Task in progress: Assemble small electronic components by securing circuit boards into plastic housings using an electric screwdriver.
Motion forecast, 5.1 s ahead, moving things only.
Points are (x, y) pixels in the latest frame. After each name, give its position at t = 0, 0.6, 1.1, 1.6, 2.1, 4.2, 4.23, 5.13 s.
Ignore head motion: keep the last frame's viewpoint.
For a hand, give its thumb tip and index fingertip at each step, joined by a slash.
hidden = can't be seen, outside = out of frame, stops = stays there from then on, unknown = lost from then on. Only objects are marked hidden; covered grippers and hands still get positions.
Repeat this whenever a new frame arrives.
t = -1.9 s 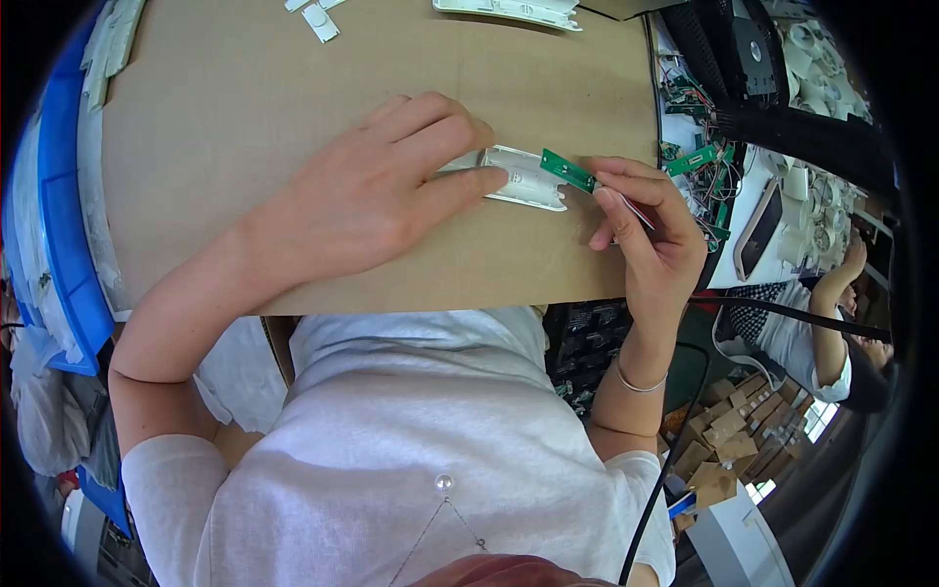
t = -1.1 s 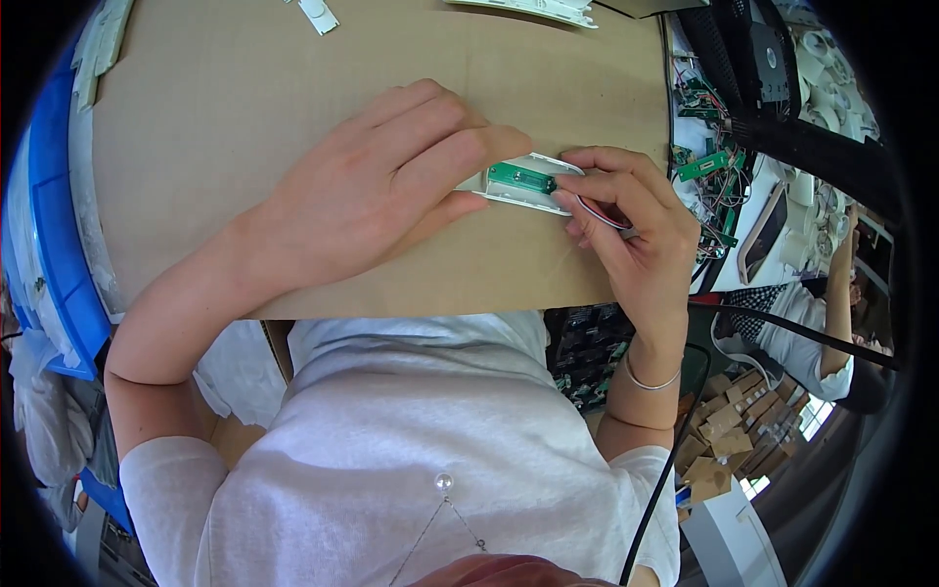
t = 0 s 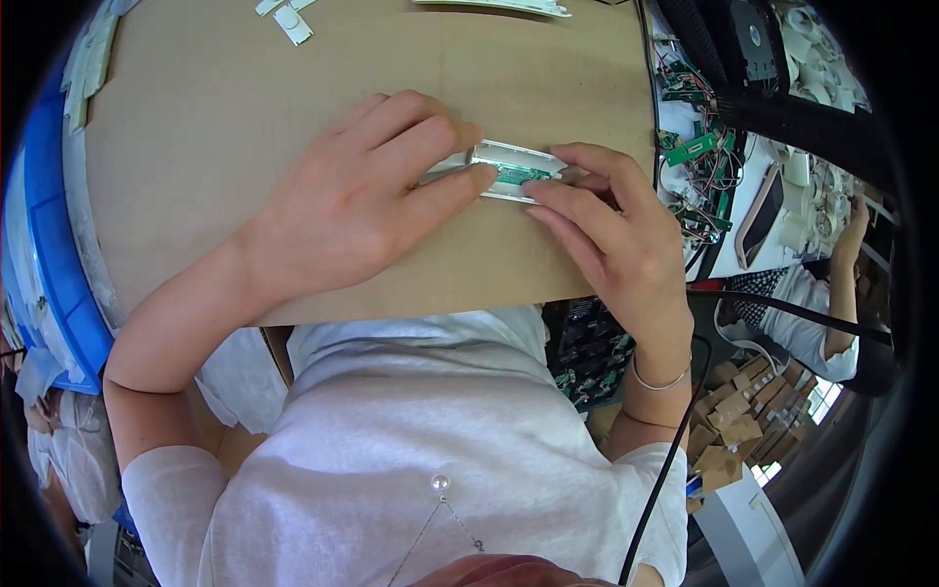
white plastic housing: (499, 167) (517, 171) (516, 167) (505, 169) (505, 169) (544, 150) (545, 152) (546, 143)
green circuit board with wires: (516, 175) (529, 174) (507, 171) (514, 173) (508, 174) (537, 152) stops
black electric screwdriver: (810, 131) (810, 131) (810, 131) (810, 131) (810, 131) hidden hidden (728, 152)
left hand: (447, 190)/(484, 164) (461, 202)/(500, 175) (471, 193)/(503, 169) (465, 187)/(495, 169) (463, 190)/(494, 170) (491, 179)/(518, 146) (492, 179)/(519, 145) (500, 179)/(507, 157)
right hand: (543, 214)/(541, 193) (552, 204)/(553, 181) (558, 195)/(545, 178) (577, 201)/(568, 180) (569, 185)/(572, 178) unknown

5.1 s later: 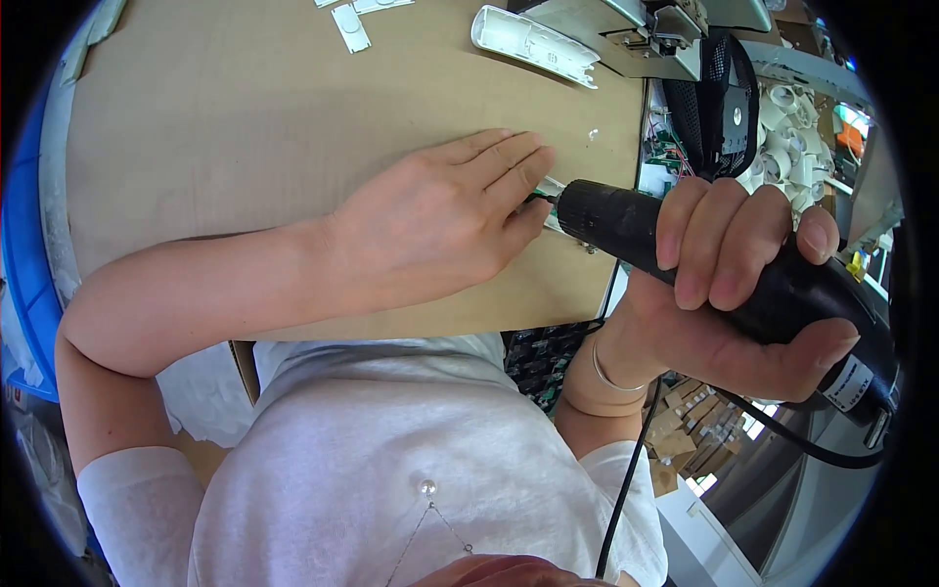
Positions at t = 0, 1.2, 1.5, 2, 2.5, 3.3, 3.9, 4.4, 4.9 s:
green circuit board with wires: (538, 195) (554, 208) (557, 211) (557, 208) (558, 209) (559, 212) (561, 210) (560, 214) hidden
black electric screwdriver: (726, 271) (724, 267) (739, 288) hidden hidden (736, 282) (743, 318) (732, 292) (718, 272)
right hand: (826, 394)/(824, 240) (821, 414)/(819, 240) (837, 438)/(865, 273) unknown

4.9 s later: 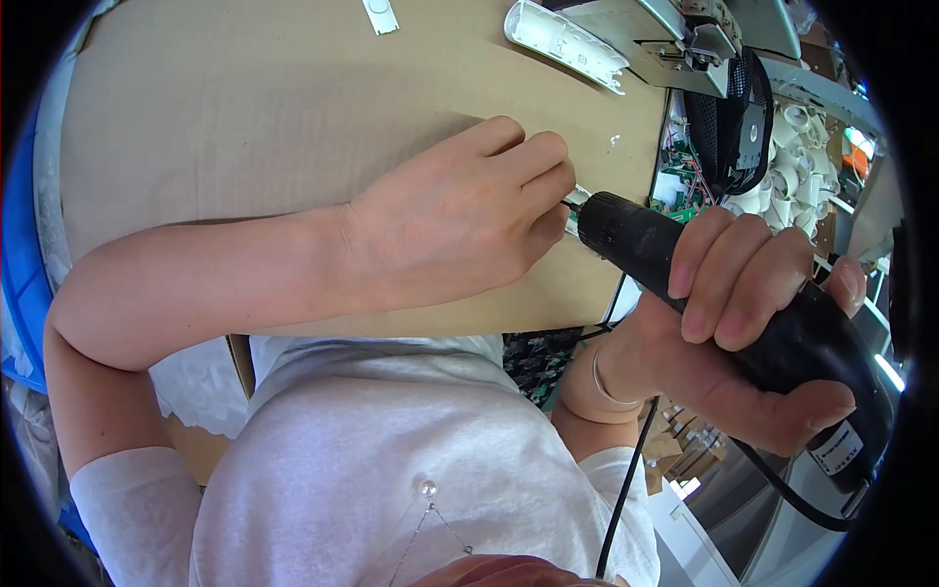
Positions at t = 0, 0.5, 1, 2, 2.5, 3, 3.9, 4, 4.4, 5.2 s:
white plastic housing: (575, 205) (572, 204) hidden hidden hidden (558, 204) (556, 186) stops
green circuit board with wires: hidden hidden hidden hidden hidden (556, 204) (541, 182) stops
black electric screwdriver: (745, 301) (744, 297) (742, 298) (743, 278) (737, 274) (838, 152) (769, 242) (761, 300) (740, 295) (736, 279)
left hand: (513, 215)/(527, 203) (514, 215)/(531, 203) (526, 214)/(530, 206) (522, 218)/(528, 207) (522, 219)/(519, 211) (508, 216)/(539, 197) (514, 204)/(550, 181) stops
right hand: (806, 474)/(860, 277) (815, 461)/(869, 259) (808, 468)/(844, 282) (825, 437)/(843, 254) (846, 383)/(849, 217) unknown

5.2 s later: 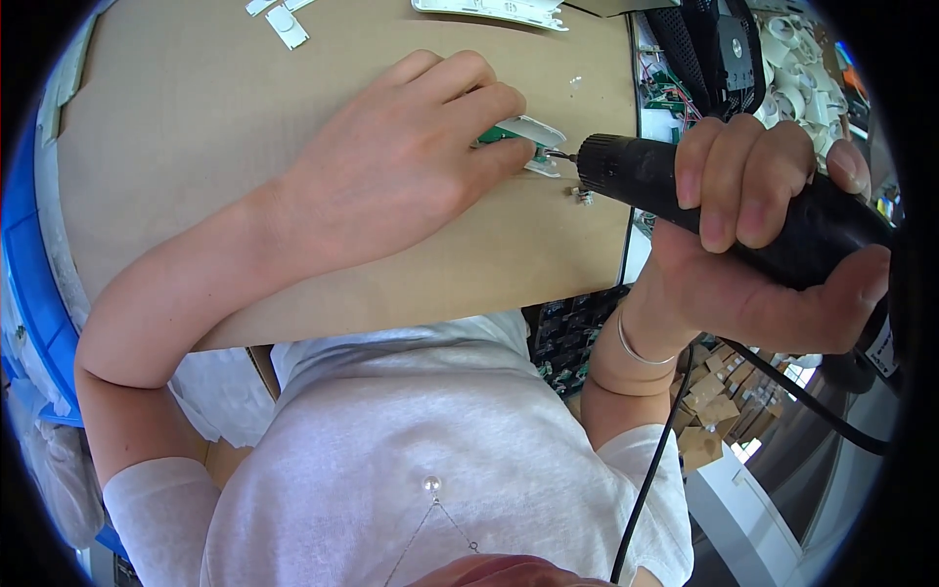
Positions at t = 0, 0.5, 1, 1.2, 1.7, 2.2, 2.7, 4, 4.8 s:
white plastic housing: (528, 141) (529, 140) (508, 178) (488, 190) (467, 132) hidden hidden hidden hidden
green circuit board with wires: (505, 138) (509, 142) (516, 179) (513, 188) (479, 110) hidden hidden hidden hidden
black electric screwdriver: (748, 208) (747, 205) (815, 223) (820, 134) stops
white plastic housing: (489, 7) (489, 7) (489, 7) (489, 7) (489, 7) (489, 7) (489, 7) (538, 160) (595, 206)
green circuit board with wires: hidden hidden hidden hidden hidden hidden hidden (653, 227) (715, 182)
left hand: (482, 171)/(509, 141) (477, 169)/(505, 140) (482, 211)/(519, 168) (470, 241)/(518, 152) (455, 227)/(465, 77) unknown

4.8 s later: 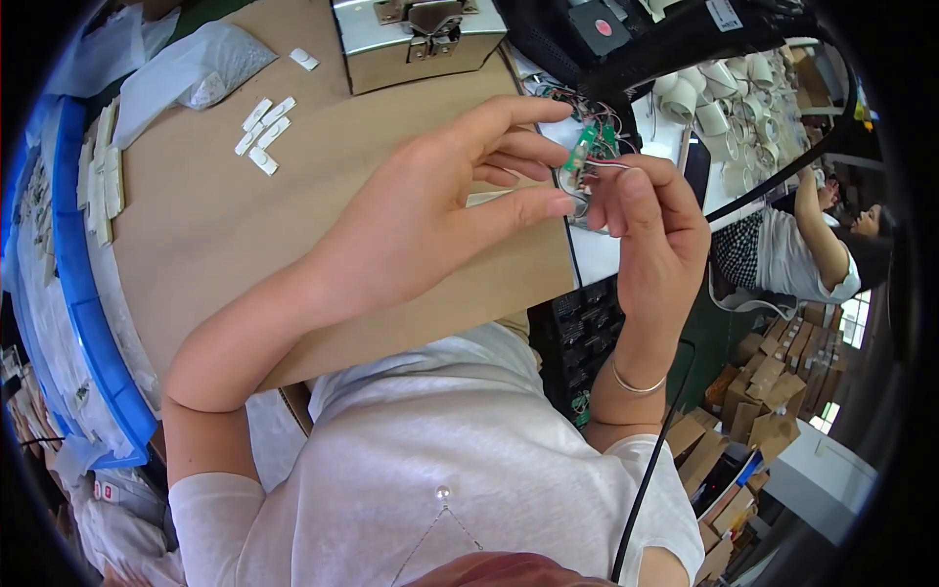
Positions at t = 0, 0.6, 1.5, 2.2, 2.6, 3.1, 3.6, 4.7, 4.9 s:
white plastic housing: (491, 194) (491, 194) (491, 194) (491, 194) (491, 194) (491, 194) (445, 214) (435, 218) (434, 217)
green circuit board with wires: (580, 158) (553, 183) (544, 189) (500, 206) (513, 206) (513, 194) (530, 199) (465, 217) (464, 218)
left hand: (550, 215)/(566, 125) (521, 216)/(535, 177) (489, 194)/(498, 185) (489, 224)/(505, 216) (480, 217)/(492, 212) (466, 216)/(477, 197) (426, 245)/(454, 203) (420, 243)/(434, 195) (421, 243)/(435, 194)
right hand: (624, 179)/(600, 167) (663, 147)/(613, 127) (545, 220)/(563, 192) (539, 228)/(543, 218) (538, 228)/(541, 214) (541, 220)/(546, 205) (543, 220)/(545, 207) (501, 224)/(500, 213) (503, 222)/(498, 213)

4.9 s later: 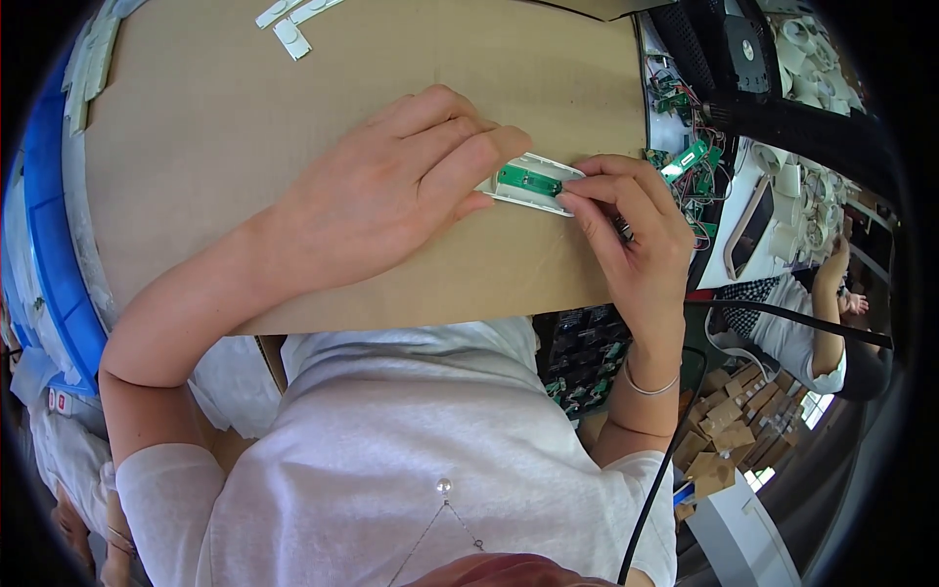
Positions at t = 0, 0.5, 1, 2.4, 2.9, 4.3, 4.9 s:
left hand: (473, 197)/(516, 145) (464, 199)/(512, 174) (471, 192)/(518, 169) stops
right hand: (573, 203)/(573, 192) (566, 205)/(566, 194) (572, 207)/(573, 186) (569, 202)/(569, 183) (740, 562)/(695, 518) (582, 192)/(580, 168) (582, 190)/(577, 172)

